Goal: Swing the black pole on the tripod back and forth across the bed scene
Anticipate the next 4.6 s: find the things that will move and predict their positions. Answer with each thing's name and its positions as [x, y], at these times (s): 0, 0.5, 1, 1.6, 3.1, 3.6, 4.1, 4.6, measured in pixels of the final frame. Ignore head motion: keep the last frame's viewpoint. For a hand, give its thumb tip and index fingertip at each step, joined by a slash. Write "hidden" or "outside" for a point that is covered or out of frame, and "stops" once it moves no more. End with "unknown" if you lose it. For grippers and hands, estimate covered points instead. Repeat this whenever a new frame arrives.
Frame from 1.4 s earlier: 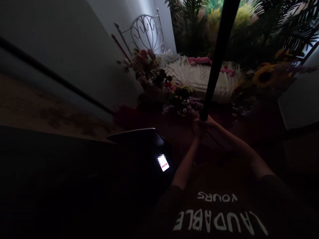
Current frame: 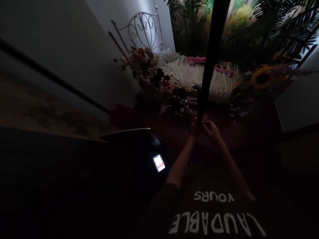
black telescopic tripod pole: [209, 70] [208, 73] [207, 74] [207, 76] [205, 83] stops
black telescopic tripod pole: [292, 135] [292, 135] [292, 135] [292, 135] outside outside outside outside
left hand: [202, 120]/[200, 120] [201, 121]/[199, 121] [201, 120]/[199, 120] [202, 120]/[200, 119] [255, 140]/[254, 134] [263, 142]/[262, 138] stops
right hand: [204, 124]/[204, 123] [204, 125]/[208, 120] [205, 126]/[207, 120] [206, 122]/[207, 120] [269, 157]/[281, 157] [273, 157]/[261, 154] [272, 148]/[261, 148] [267, 150]/[267, 150]

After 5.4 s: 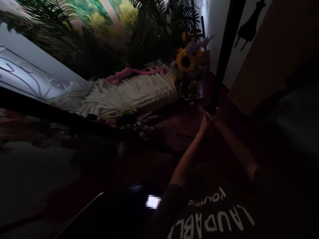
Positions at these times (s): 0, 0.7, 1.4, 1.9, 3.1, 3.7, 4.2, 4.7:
black telescopic tripod pole: [80, 124] [80, 124] [80, 124] [80, 124] [80, 124] [87, 114] [90, 107] [97, 102]
black telescopic tripod pole: [223, 66] [223, 67] [221, 71] [221, 72] [218, 94] stops
right hand: [203, 109]/[205, 112] [207, 89]/[208, 91] [216, 122]/[218, 116] [218, 115]/[216, 114] [188, 131]/[188, 130] [159, 133]/[160, 139] [159, 137]/[159, 140] [159, 140]/[159, 142]

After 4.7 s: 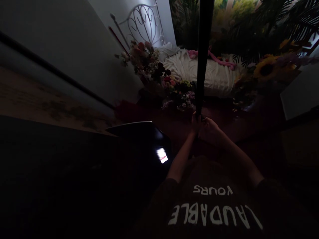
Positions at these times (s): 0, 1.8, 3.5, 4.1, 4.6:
black telescopic tripod pole: [294, 121] [294, 121] [294, 121] outside outside
left hand: [199, 116]/[197, 111] [200, 116]/[198, 112] [208, 132]/[208, 132] [263, 137]/[263, 130] [262, 136]/[263, 131]
right hand: [203, 119]/[203, 120] [201, 119]/[201, 112] [226, 139]/[225, 141] [268, 160]/[272, 160] [273, 147]/[260, 147]

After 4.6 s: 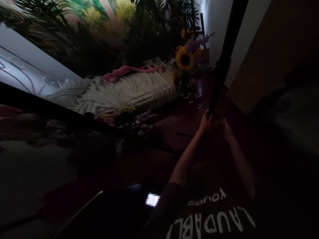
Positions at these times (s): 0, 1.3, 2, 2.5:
right hand: [224, 118]/[218, 123] [219, 118]/[218, 120] [209, 85]/[207, 89] [205, 94]/[208, 95]

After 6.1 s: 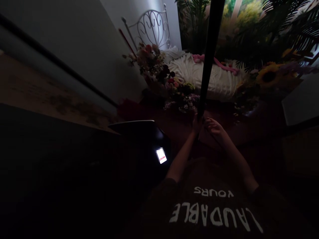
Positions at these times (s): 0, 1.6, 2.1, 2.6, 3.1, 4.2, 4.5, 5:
black telescopic tripod pole: [208, 68] [214, 58] [212, 62] [210, 66] [209, 67] [209, 69] [205, 69] [205, 73]
right hand: [207, 119]/[210, 121] [194, 102]/[200, 106] [198, 104]/[202, 100] [208, 126]/[207, 119] [207, 124]/[207, 120] unknown

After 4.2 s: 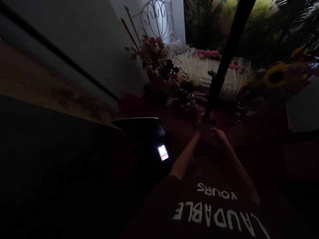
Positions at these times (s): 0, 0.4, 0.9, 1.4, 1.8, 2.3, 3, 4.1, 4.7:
black telescopic tripod pole: hidden [300, 134] [300, 134] outside outside outside outside outside outside
left hand: [208, 117]/[207, 114] [203, 127]/[201, 125] [231, 133]/[231, 131] [272, 144]/[272, 139] [270, 144]/[267, 138] [269, 144]/[268, 139] stops

